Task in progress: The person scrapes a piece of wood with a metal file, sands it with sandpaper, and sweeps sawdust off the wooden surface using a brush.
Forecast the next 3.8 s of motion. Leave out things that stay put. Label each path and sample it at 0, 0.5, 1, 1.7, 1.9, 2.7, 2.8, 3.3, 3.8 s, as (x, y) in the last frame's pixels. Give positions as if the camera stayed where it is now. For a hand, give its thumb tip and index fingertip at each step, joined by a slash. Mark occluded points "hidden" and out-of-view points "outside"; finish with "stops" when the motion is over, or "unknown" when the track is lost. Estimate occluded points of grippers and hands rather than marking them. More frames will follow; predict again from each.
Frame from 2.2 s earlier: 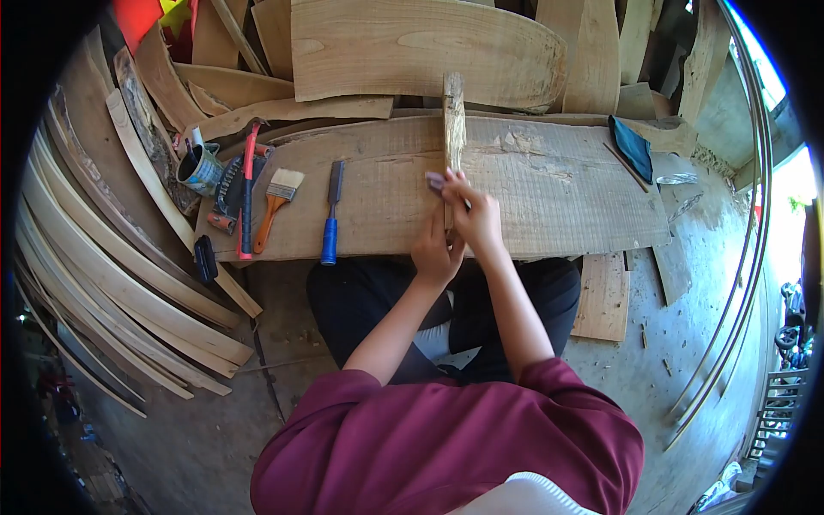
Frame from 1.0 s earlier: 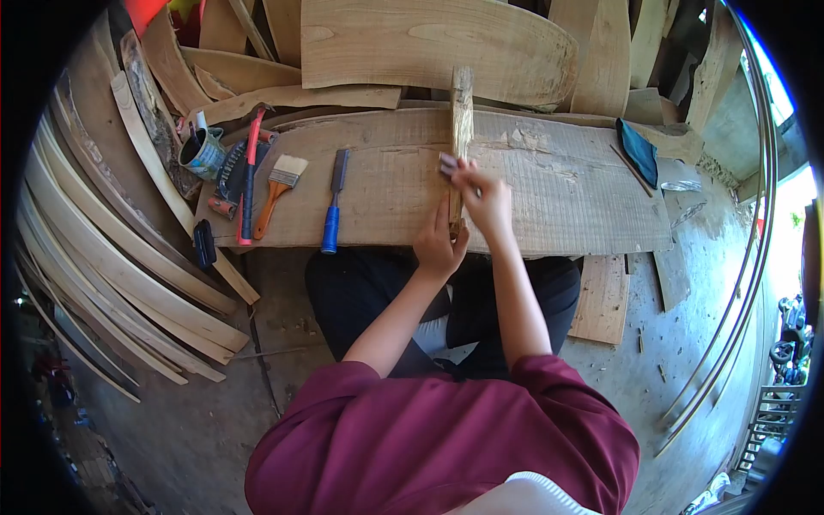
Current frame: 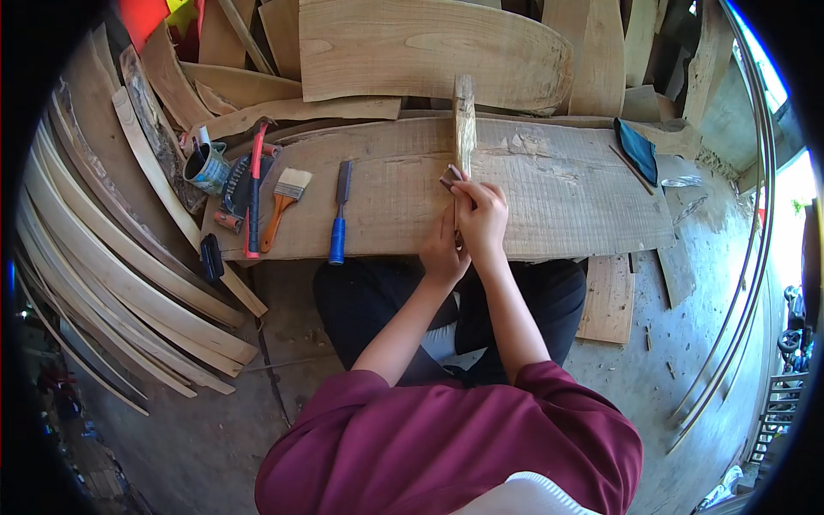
small folded sandpaper: (452, 178) (459, 165) (461, 134) (461, 130) (462, 178) (461, 184) (461, 176) (459, 176) (457, 132)
right hand: (460, 187)/(459, 180) (460, 173)/(466, 175) (456, 141)/(462, 149) (455, 129)/(463, 139) (456, 187)/(464, 198) (452, 194)/(461, 202) (453, 184)/(462, 192) (455, 185)/(464, 193) (454, 137)/(460, 145)

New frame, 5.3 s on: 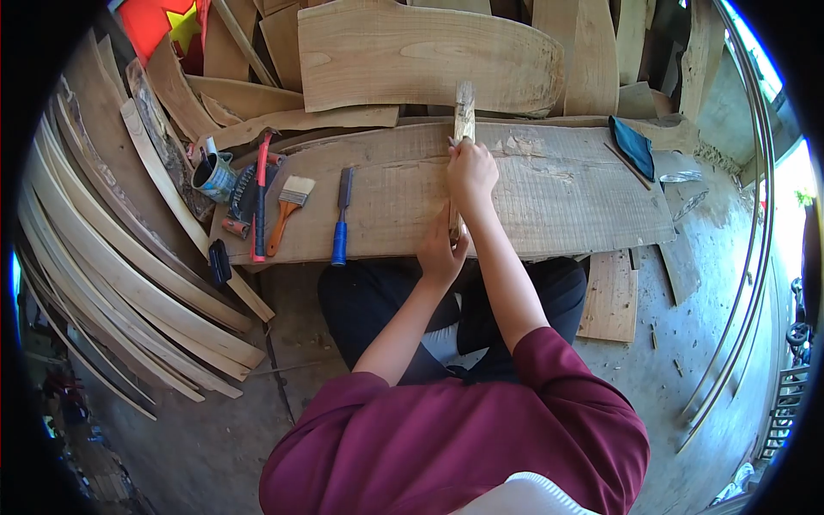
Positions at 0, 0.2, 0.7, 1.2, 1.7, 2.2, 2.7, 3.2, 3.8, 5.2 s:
small folded sandpaper: (457, 143) (456, 173) (458, 145) (456, 168) (455, 175) (454, 136) (456, 186) (457, 190) (456, 161) (540, 175)
left hand: (462, 232)/(448, 202) (459, 238)/(448, 209) (461, 231)/(446, 202) (461, 231)/(447, 204) (461, 237)/(449, 205) (462, 233)/(446, 201) (461, 234)/(452, 209) (462, 232)/(450, 203) (461, 237)/(449, 207) (291, 221)/(278, 218)
right hand: (455, 150)/(460, 154) (451, 181)/(459, 187) (454, 145)/(462, 152) (449, 173)/(455, 180) (452, 187)/(460, 194) (452, 143)/(459, 149) (451, 197)/(457, 199) (453, 204)/(458, 202) (452, 170)/(457, 173) (527, 192)/(542, 177)

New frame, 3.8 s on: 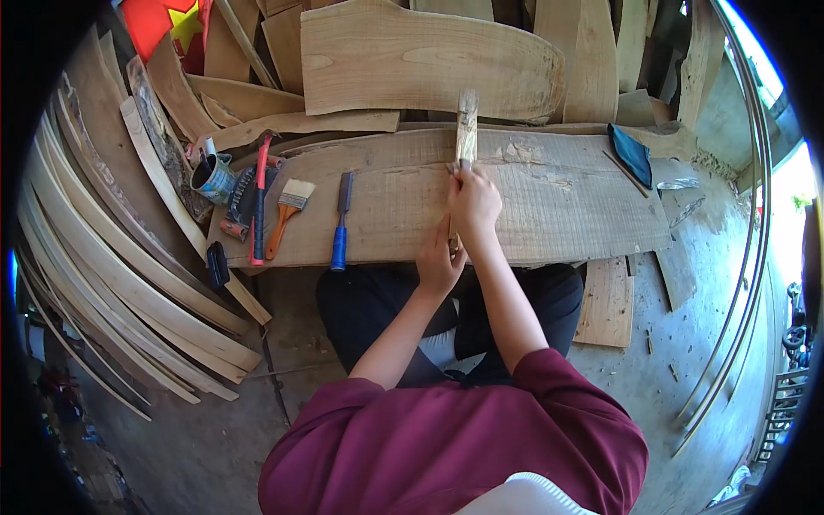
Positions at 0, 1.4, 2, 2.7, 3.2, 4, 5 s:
small folded sandpaper: (457, 167) (540, 182) stops
paintbrush with orange handle: (288, 210) (291, 209) (362, 137) (473, 219) (484, 149) (438, 216) (438, 216)
left hand: (460, 243)/(449, 213) (291, 225)/(277, 222) (340, 153)/(341, 142) (429, 208)/(433, 209) (462, 154)/(463, 147) (424, 251)/(426, 228) unknown
right hand: (452, 176)/(458, 180) (526, 199)/(541, 184) stops

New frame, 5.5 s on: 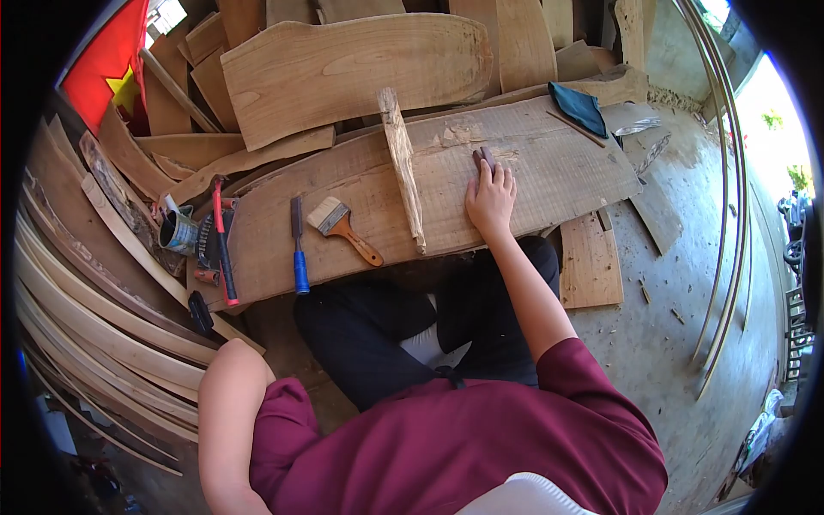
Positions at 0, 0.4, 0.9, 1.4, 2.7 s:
rough narrow piece of wood: (403, 169) (403, 169) (403, 169) (404, 167) (392, 192)
left hand: outside outside outside (432, 227)/(399, 205) (374, 253)/(370, 247)

